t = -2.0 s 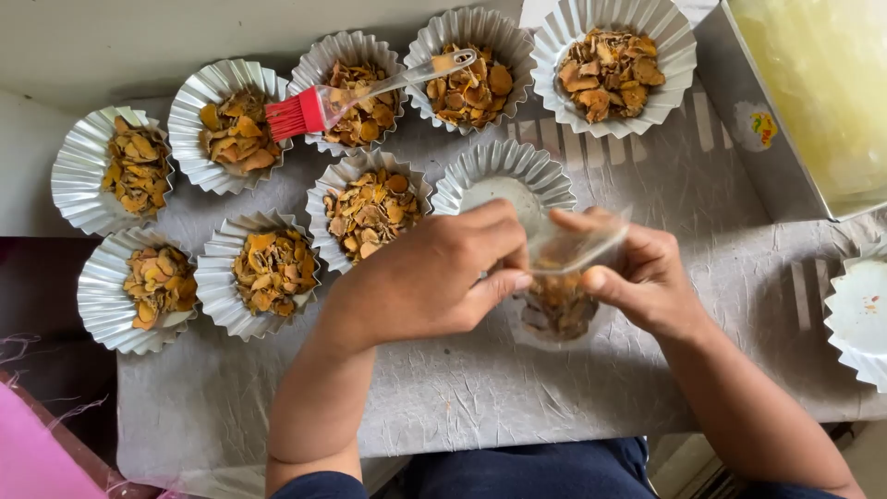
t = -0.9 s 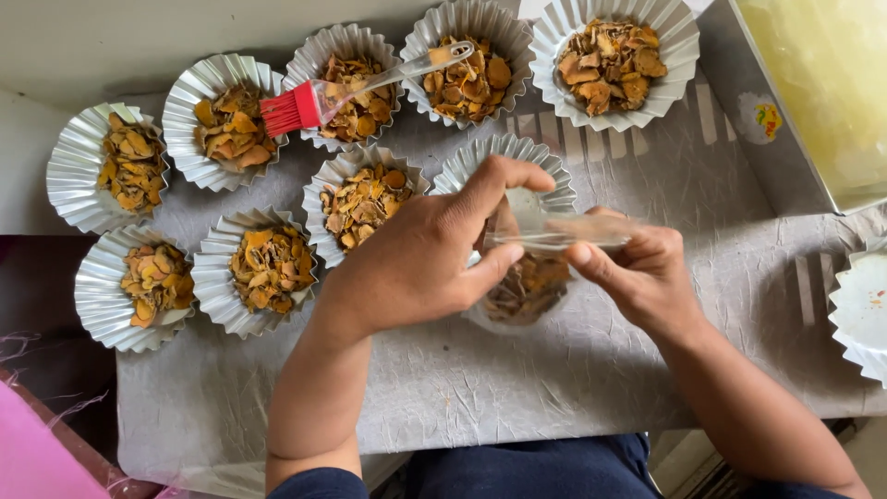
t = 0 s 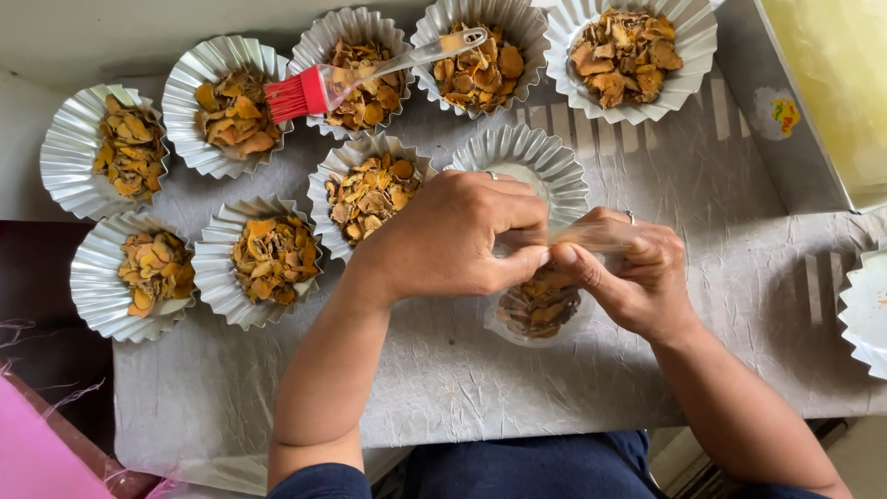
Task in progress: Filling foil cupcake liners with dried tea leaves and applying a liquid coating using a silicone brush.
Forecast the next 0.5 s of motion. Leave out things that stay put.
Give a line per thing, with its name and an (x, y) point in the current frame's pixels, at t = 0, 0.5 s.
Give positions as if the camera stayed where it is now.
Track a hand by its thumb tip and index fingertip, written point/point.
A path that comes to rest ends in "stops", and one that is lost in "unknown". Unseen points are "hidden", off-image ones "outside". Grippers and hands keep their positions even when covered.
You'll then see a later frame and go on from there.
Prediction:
right hand: (558, 253)/(549, 249) (586, 246)/(570, 237)

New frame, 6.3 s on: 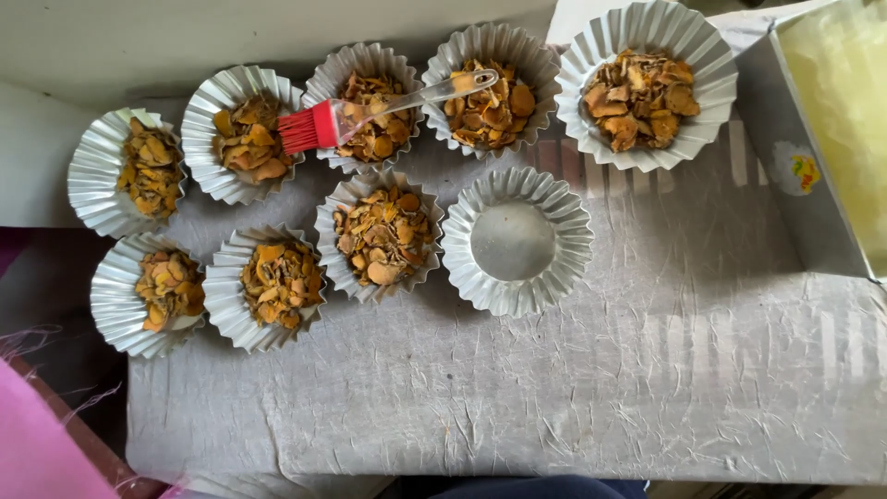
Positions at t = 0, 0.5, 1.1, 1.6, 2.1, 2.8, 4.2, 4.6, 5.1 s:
fluted metal cup, mostly empty: (517, 241) (517, 241) (517, 241) (572, 252) (637, 241) stops
fluted metal cup of dried slices: (380, 234) (380, 234) (380, 234) (392, 237) (464, 237) (464, 240) (463, 254) stops

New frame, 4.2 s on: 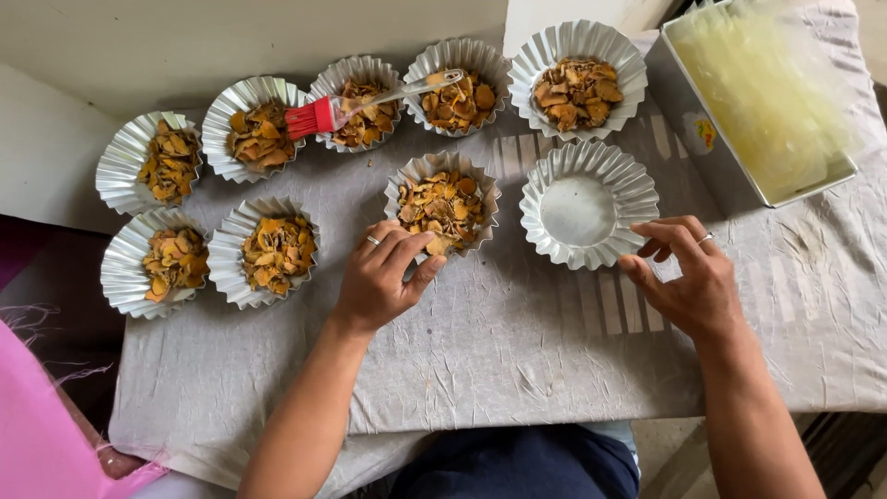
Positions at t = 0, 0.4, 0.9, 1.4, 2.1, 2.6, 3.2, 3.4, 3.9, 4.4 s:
red silicone brush with clear handle: (370, 101) (370, 101) (370, 101) (370, 101) (370, 101) (370, 101) (380, 102) (376, 101) (213, 170) (302, 221)
left hand: (442, 263)/(430, 239) (442, 259)/(429, 236) (443, 258)/(432, 240) (447, 265)/(438, 248) (444, 262)/(436, 244) (446, 263)/(457, 238) (365, 120)/(361, 104) (360, 110)/(359, 101) (304, 163)/(313, 146) (357, 212)/(353, 200)
right hand: (622, 265)/(638, 232) (624, 259)/(640, 227) (621, 268)/(634, 234) (619, 272)/(636, 237) (621, 270)/(637, 230) (621, 279)/(639, 232) (638, 275)/(649, 236) (634, 273)/(641, 240) (613, 275)/(622, 246) (453, 217)/(450, 198)

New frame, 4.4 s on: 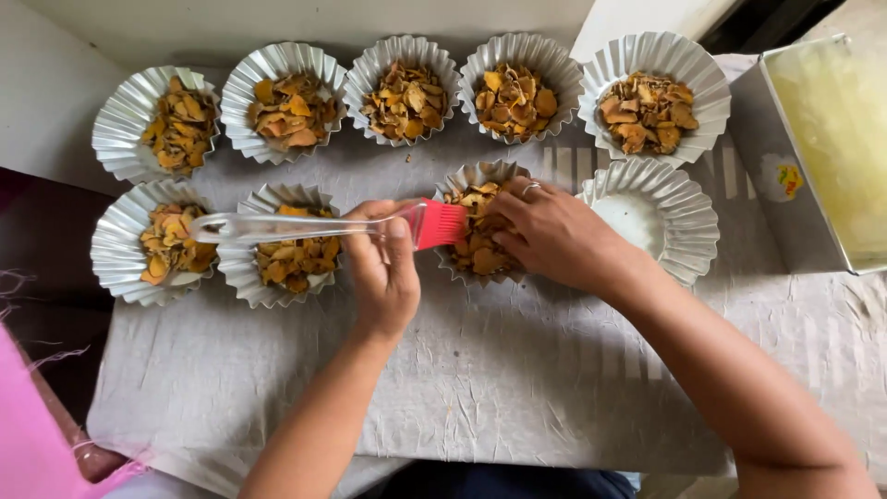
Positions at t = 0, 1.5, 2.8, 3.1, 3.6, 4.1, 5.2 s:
red silicone brush with clear handle: (340, 226) (392, 229) (355, 185) (341, 207) (318, 217) (322, 212) (371, 235)
round brown dried slice: hidden hidden hidden hidden (488, 181) (578, 236) (578, 236)
left hand: (404, 224)/(398, 207) (477, 230)/(444, 212) (396, 202)/(383, 179) (396, 206)/(381, 184) (399, 210)/(379, 194) (392, 209)/(373, 193) (437, 219)/(414, 206)
right hand: (500, 236)/(498, 213) (540, 200)/(535, 194) (469, 217)/(465, 198) (461, 209)/(460, 190) (486, 195)/(476, 162) (562, 234)/(563, 209) (495, 211)/(482, 171)

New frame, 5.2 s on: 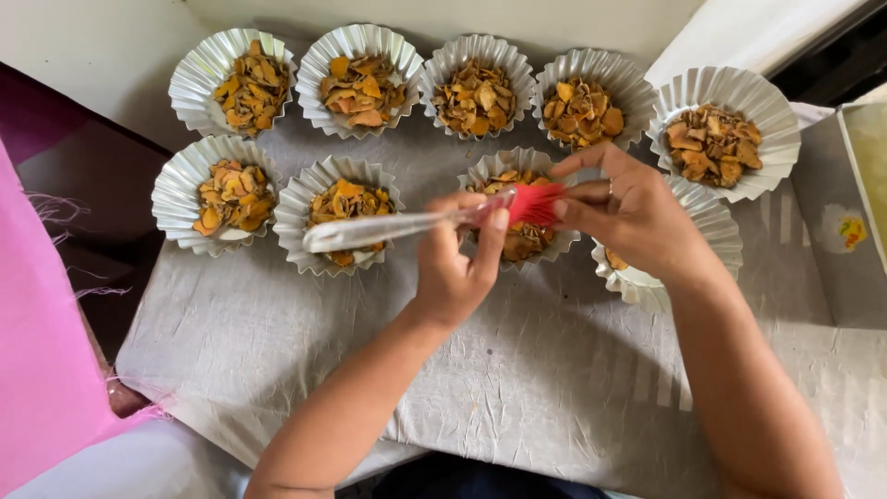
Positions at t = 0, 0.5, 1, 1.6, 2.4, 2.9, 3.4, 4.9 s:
red silicone brush with clear handle: (437, 220) (404, 189) (398, 188) (399, 196) (407, 195) (440, 206) (490, 223) (420, 198)
orange dried slice: hidden hidden hidden (584, 205) hidden hidden (685, 290) (685, 290)
left hand: (507, 214)/(484, 198) (470, 196)/(452, 176) (466, 185)/(444, 167) (469, 194)/(456, 179) (474, 196)/(454, 181) (509, 217)/(489, 198) (555, 224)/(538, 203) (491, 192)/(475, 176)
right hand: (563, 215)/(555, 175) (649, 245)/(654, 216) (518, 228)/(516, 218) (607, 221)/(594, 195) (534, 242)/(544, 230) (567, 251)/(573, 239) (596, 224)/(592, 209) (541, 226)/(538, 217)

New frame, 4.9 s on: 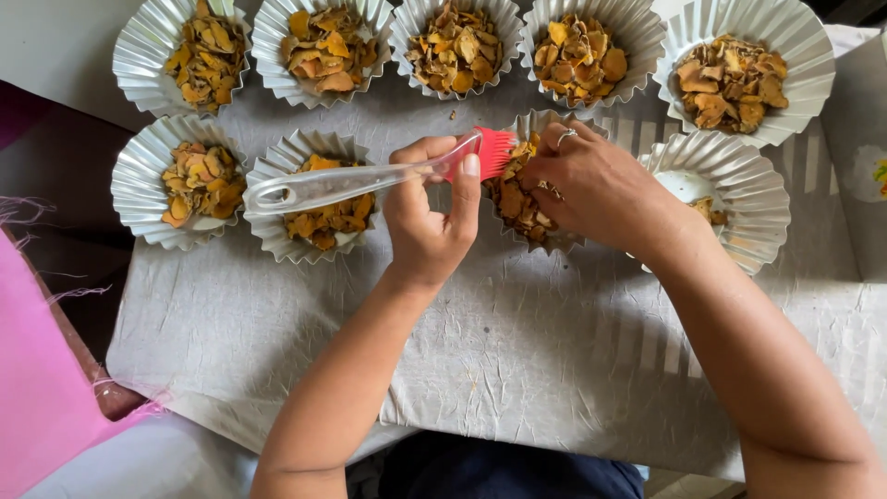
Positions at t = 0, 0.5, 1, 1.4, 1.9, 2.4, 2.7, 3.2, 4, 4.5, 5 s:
red silicone brush with clear handle: (391, 173) (385, 171) (385, 169) (406, 177) (410, 207) (481, 220) (409, 195) (406, 197) (459, 223) (428, 204) (427, 201)
left hand: (471, 160)/(451, 142) (466, 156)/(447, 137) (470, 160)/(449, 139) (488, 167)/(470, 146) (505, 199)/(482, 175) (539, 212)/(532, 187) (491, 189)/(471, 167) (487, 182)/(466, 166) (528, 210)/(519, 189) (505, 192)/(486, 175) (507, 190)/(484, 171)

